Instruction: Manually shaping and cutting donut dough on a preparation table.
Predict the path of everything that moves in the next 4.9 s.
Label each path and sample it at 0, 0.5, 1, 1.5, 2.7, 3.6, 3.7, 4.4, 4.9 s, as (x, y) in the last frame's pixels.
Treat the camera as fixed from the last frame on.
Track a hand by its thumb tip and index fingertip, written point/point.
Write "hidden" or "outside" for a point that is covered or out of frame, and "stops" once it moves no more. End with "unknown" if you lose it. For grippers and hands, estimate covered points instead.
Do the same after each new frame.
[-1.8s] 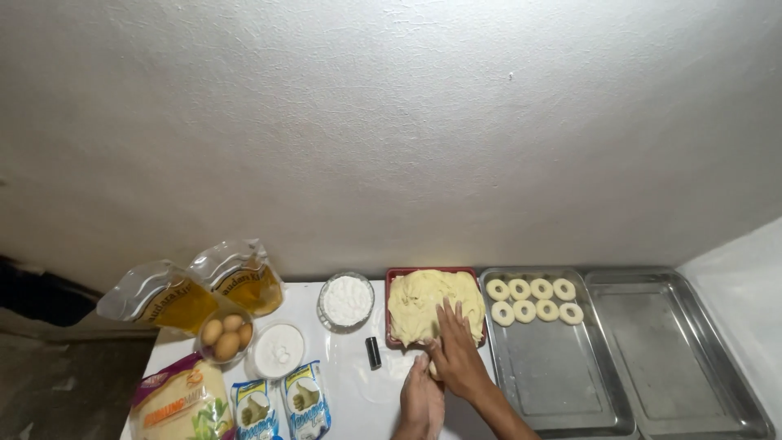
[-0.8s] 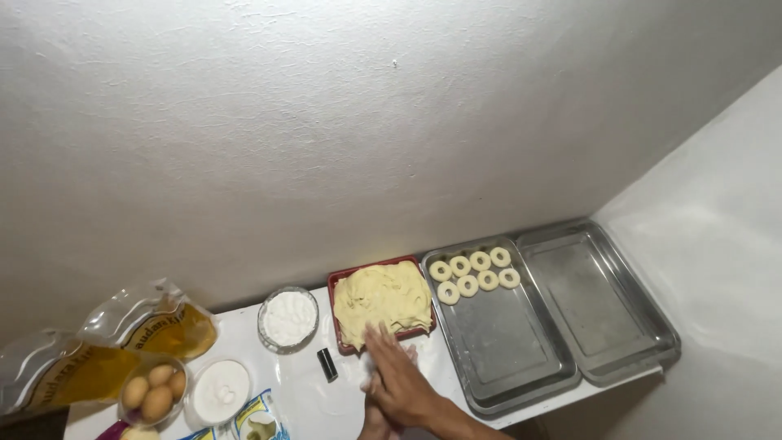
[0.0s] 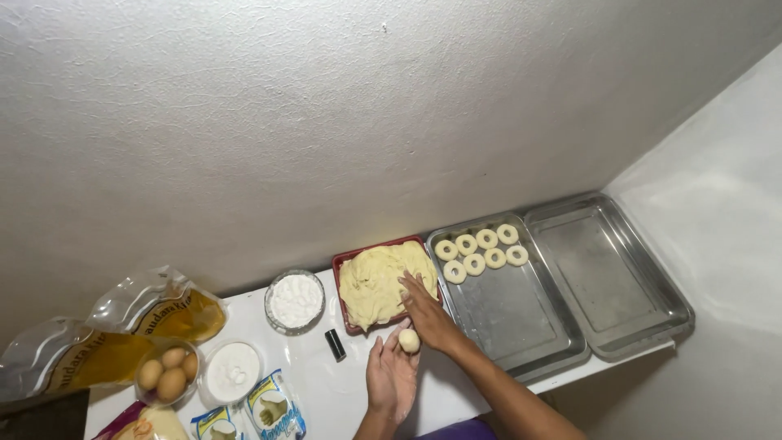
small dough ball: (409, 340) hidden hidden hidden (396, 352) (386, 362) hidden hidden hidden
left hand: (378, 336)/(409, 319) (364, 344)/(395, 323) (353, 335)/(392, 312) (354, 336)/(389, 313) (366, 339)/(398, 318) (372, 342)/(390, 321) (356, 341)/(380, 316) (358, 336)/(386, 312) (372, 337)/(400, 319)
right hand: (401, 299)/(399, 278) (370, 372)/(374, 308) (365, 433)/(354, 364) (370, 420)/(357, 356) (372, 340)/(377, 289) (364, 362)/(366, 312) (357, 419)/(347, 356) (366, 415)/(362, 347) (383, 327)/(392, 292)

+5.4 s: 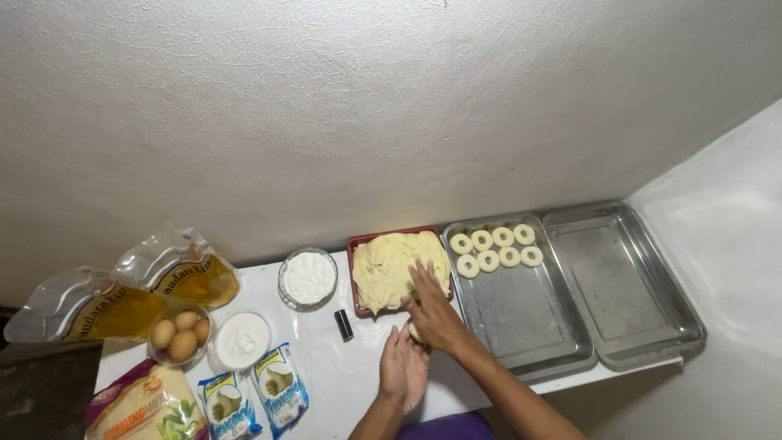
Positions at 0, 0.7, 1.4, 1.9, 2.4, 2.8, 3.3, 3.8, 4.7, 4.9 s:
left hand: (390, 330)/(417, 316) (389, 329)/(414, 320) (375, 328)/(409, 315) (368, 326)/(398, 301) (375, 324)/(412, 308) (371, 336)/(395, 312) (388, 332)/(404, 307) (385, 325)/(416, 309) (371, 323)/(400, 301) (370, 327)/(407, 304)
right hand: (401, 301)/(411, 268) (397, 300)/(402, 268) (377, 318)/(384, 275) (357, 410)/(352, 338) (393, 297)/(400, 268) (369, 356)/(363, 306) (366, 400)/(350, 345) (396, 294)/(397, 271) (358, 404)/(352, 344) (367, 354)/(372, 300)

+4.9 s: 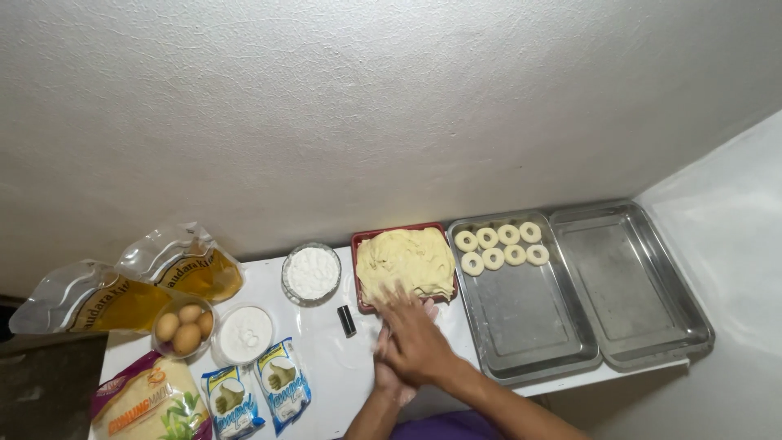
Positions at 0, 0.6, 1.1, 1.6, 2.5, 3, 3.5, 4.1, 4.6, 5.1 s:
small dough ball: hidden hidden hidden (406, 333) (392, 343) (391, 349) (397, 342) (400, 342) (413, 324) (406, 338)
left hand: (373, 324)/(411, 301) (372, 320)/(407, 302) (372, 318)/(403, 306) (384, 317)/(414, 305) (378, 314)/(394, 293) (374, 316)/(407, 303) (374, 313)/(412, 300) (376, 312)/(410, 299) (388, 324)/(415, 309) (380, 324)/(412, 307)
right hand: (370, 351)/(376, 297) (377, 350)/(381, 294) (370, 372)/(371, 316) (387, 326)/(402, 284) (390, 350)/(396, 307) (380, 378)/(387, 324) (383, 378)/(393, 320) (406, 351)/(405, 302) (388, 328)/(401, 278) (384, 336)/(397, 287)

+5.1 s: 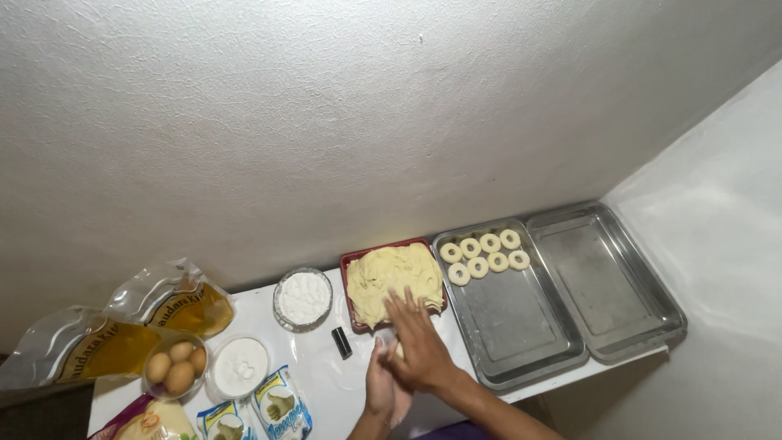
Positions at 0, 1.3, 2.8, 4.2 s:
small dough ball: (400, 350) hidden (418, 342) (417, 332)
right hand: (379, 349)/(387, 301) (382, 338)/(384, 299) (410, 294)/(403, 281) (407, 291)/(411, 271)

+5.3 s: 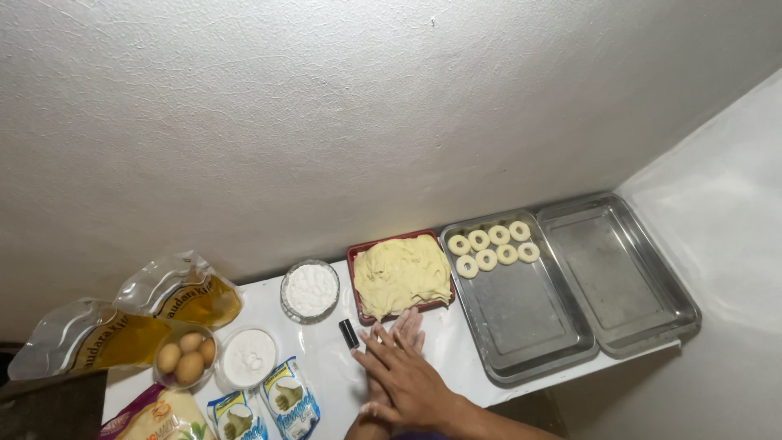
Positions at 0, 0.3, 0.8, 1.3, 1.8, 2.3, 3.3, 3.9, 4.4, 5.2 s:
small dough ball: (419, 331) (419, 332) (419, 331) (420, 330) (420, 329) (409, 336) hidden (390, 358) (399, 340) (352, 354)
left hand: (378, 328)/(407, 313) (381, 332)/(415, 316) (373, 333)/(404, 313) (370, 334)/(401, 312) (380, 332)/(415, 316) (377, 336)/(414, 324) (372, 331)/(405, 315) (366, 329)/(397, 312) (379, 333)/(402, 314) (370, 360)/(361, 345)
right hand: (363, 401)/(360, 345) (413, 286)/(414, 268) (374, 366)/(373, 319) (371, 383)/(374, 333) (416, 292)/(414, 275) (389, 329)/(393, 290) (383, 370)/(387, 318) (377, 361)/(380, 312) (386, 316)/(392, 279) (423, 358)/(419, 344)

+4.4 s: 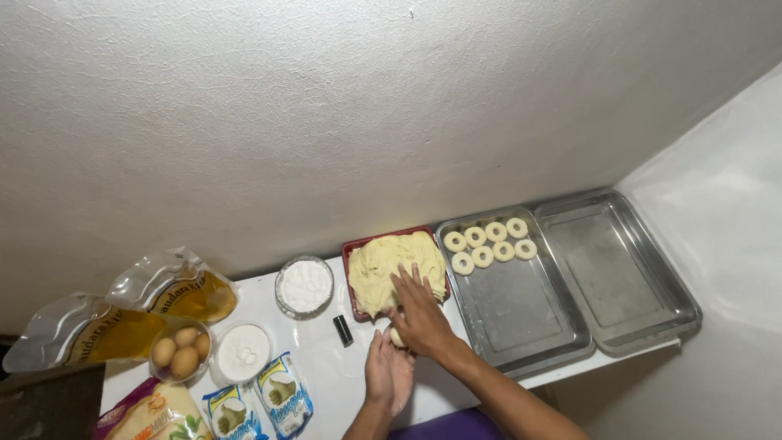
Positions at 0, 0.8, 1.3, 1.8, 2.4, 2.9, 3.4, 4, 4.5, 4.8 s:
small dough ball: (397, 336) (351, 350) (345, 362) (377, 357) (401, 345) (401, 339) hidden hidden (399, 346) (401, 344)
left hand: (378, 329)/(401, 311) (369, 356)/(360, 342) (358, 366)/(350, 349) (387, 364)/(379, 346) (409, 356)/(403, 337) (394, 358)/(391, 332) (378, 375)/(393, 344) (373, 363)/(381, 333) (389, 348)/(391, 320) (404, 372)/(400, 338)
right hand: (384, 312)/(391, 276) (422, 355)/(418, 342) (419, 380)/(405, 359) (430, 360)/(424, 354) (441, 349)/(440, 343) (422, 360)/(416, 338) (408, 377)/(401, 340) (400, 375)/(393, 338) (425, 345)/(423, 319) (429, 355)/(429, 329)

